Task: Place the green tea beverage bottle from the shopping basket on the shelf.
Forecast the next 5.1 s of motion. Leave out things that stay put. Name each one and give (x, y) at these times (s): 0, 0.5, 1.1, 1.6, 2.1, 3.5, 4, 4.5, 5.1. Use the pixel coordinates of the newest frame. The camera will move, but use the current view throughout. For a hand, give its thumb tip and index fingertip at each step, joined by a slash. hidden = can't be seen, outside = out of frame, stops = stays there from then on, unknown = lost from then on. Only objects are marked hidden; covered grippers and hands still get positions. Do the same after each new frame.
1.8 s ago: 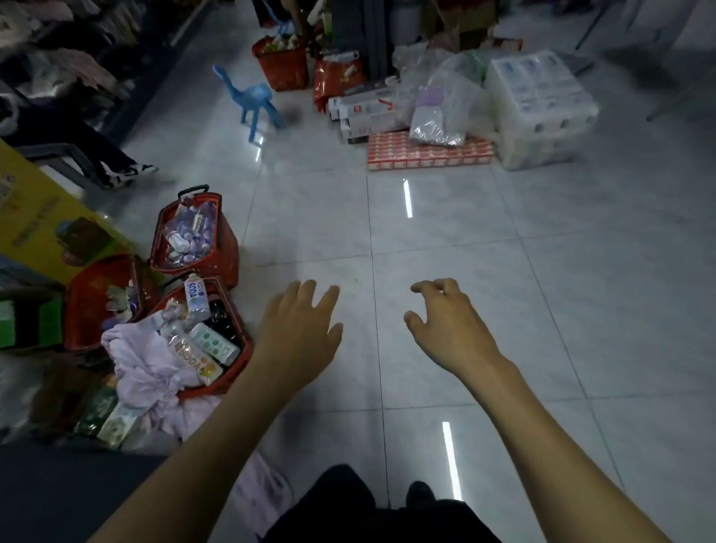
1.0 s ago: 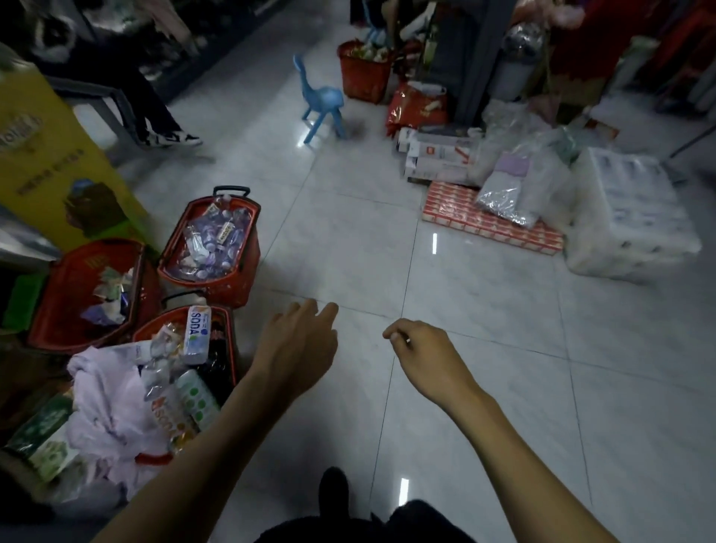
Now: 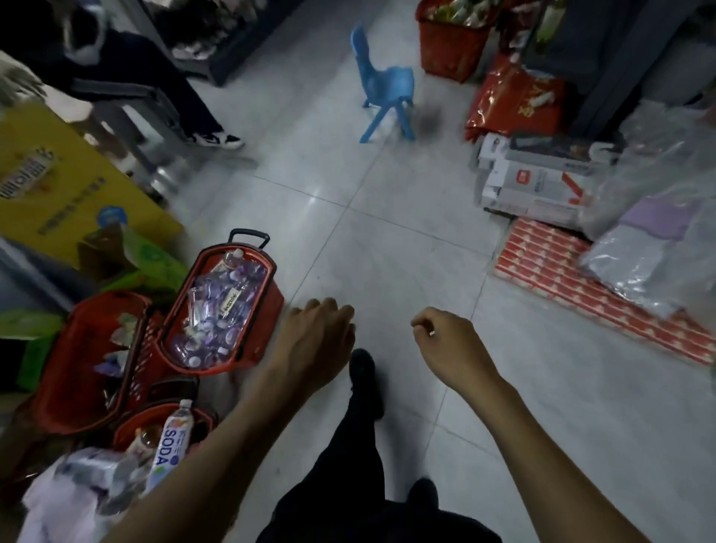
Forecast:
left hand: (352, 319)/(346, 321) (332, 119)/(328, 126) outside outside outside outside unknown
right hand: (418, 323)/(411, 325) (383, 120)/(377, 126) (432, 5)/(427, 14) outside outside outside outside outside outside

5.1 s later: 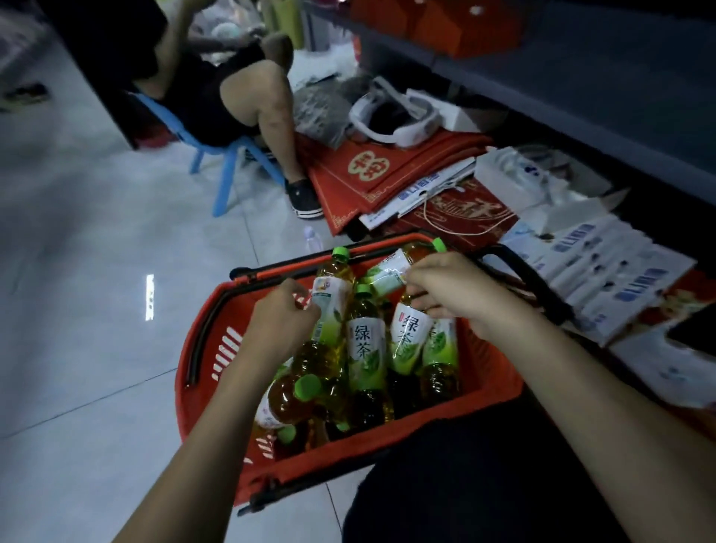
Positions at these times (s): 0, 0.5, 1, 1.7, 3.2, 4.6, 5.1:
green tea bottle with green cap: (328, 311) (331, 303) (316, 308) (457, 240) outside outside outside
green tea bottle with green cap: (409, 334) (411, 321) (408, 324) (533, 270) hidden hidden hidden
left hand: (317, 302)/(308, 288) (350, 337)/(319, 306) (323, 344)/(319, 317) (465, 290)/(444, 237) outside unknown
right hand: (406, 278)/(401, 285) (357, 361)/(372, 352) (347, 359)/(361, 353) (486, 299)/(507, 238) unknown

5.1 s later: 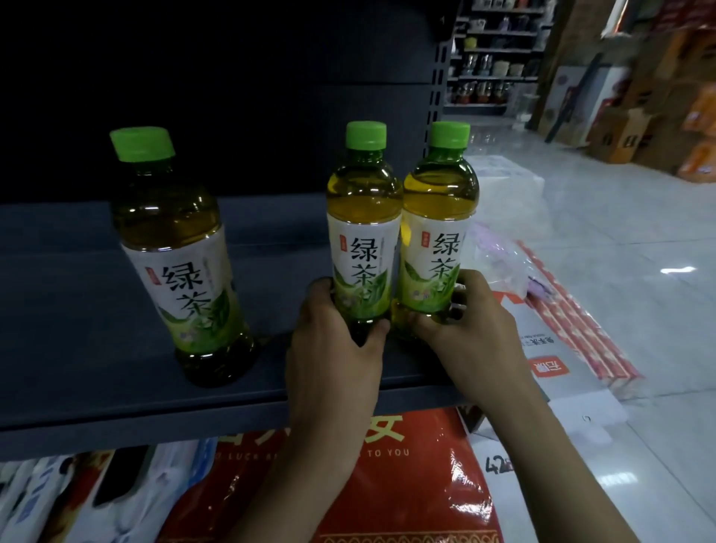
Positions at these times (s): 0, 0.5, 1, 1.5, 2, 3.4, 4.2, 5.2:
green tea bottle with green cap: (436, 232) (449, 238) (453, 241) (451, 236) (434, 251) stops
green tea bottle with green cap: (182, 263) (182, 263) (200, 251) (306, 238) (309, 250) stops
green tea bottle with green cap: (364, 232) (377, 241) stops
green tea bottle with green cap: hidden hidden hidden hidden hidden hidden outside (216, 252)
left hand: (389, 316)/(345, 282) (289, 320)/(247, 282) (240, 338)/(190, 296) (328, 321)/(289, 275) (229, 347)/(196, 271) unknown
right hand: (408, 311)/(439, 271) (410, 324)/(461, 267) (425, 314)/(463, 276) (427, 312)/(463, 276) (391, 340)/(424, 266) unknown

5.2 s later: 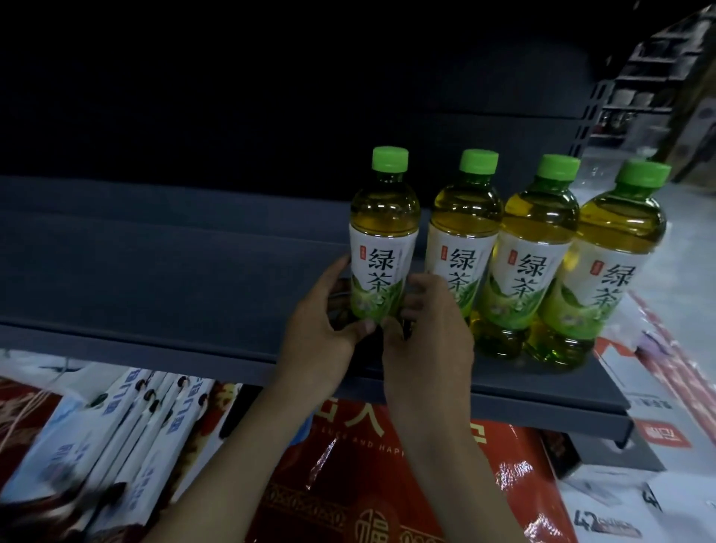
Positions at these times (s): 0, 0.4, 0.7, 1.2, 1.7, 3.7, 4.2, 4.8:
green tea bottle with green cap: hidden hidden hidden hidden outside (260, 243) (311, 239) hidden
left hand: (370, 326)/(356, 251) (336, 324)/(333, 254) (88, 403)/(81, 325) outside outside (261, 322)/(258, 267) (297, 313)/(302, 255) outside
right hand: (386, 320)/(402, 276) (383, 310)/(404, 264) (138, 377)/(136, 334) outside outside unknown

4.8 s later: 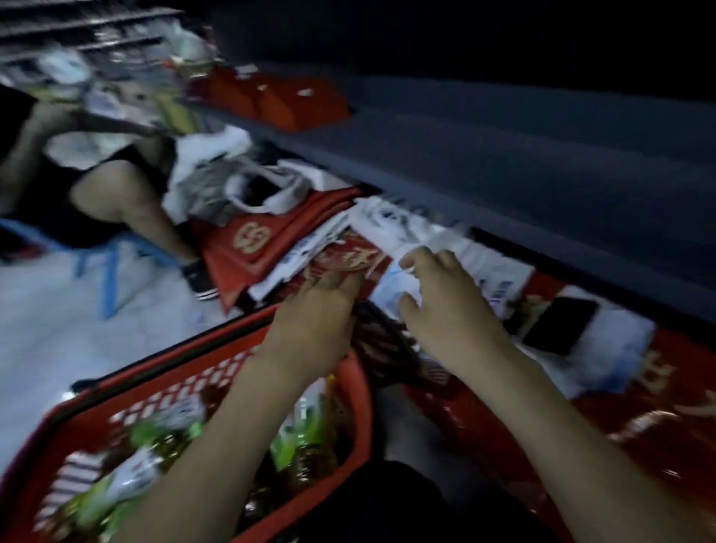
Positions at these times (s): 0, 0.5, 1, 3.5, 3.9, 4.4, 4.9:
green tea bottle with green cap: hidden (303, 410) (297, 409) outside stops
green tea bottle with green cap: (205, 452) (205, 452) (205, 452) hidden hidden (201, 456) (220, 442)
left hand: (345, 312)/(360, 269) (275, 440)/(279, 441) (287, 429)/(287, 414) (660, 220)/(690, 149) (261, 347)/(277, 301) (193, 477)/(191, 472) (215, 470)/(213, 473)
right hand: (403, 289)/(401, 265) (301, 402)/(317, 376) (292, 420)/(301, 397) (691, 224)/outside (347, 312)/(344, 301) (219, 467)/(228, 470) (218, 466)/(233, 448)

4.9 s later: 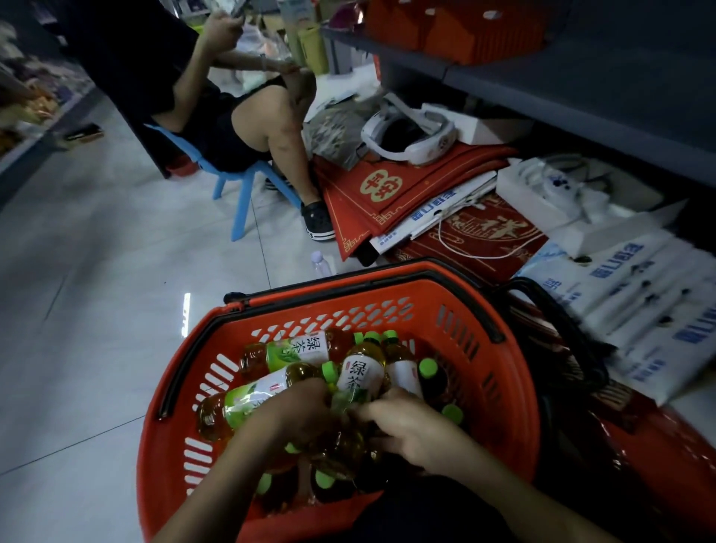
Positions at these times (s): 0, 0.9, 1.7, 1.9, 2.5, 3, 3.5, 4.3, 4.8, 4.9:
green tea bottle with green cap: (355, 392) outside outside outside outside stops
green tea bottle with green cap: (261, 397) (261, 397) (261, 397) (261, 397) (261, 397) (278, 398) (282, 397) (430, 292) outside outside
left hand: (343, 416)/(338, 417) outside outside outside (636, 263)/(651, 211) (249, 399)/(275, 366) (280, 419)/(283, 374) (440, 304)/(450, 284) outside outside
right hand: (344, 412)/(354, 397) outside outside outside outside (380, 374)/(374, 367) (343, 417)/(337, 403) (450, 289)/(460, 273) outside outside

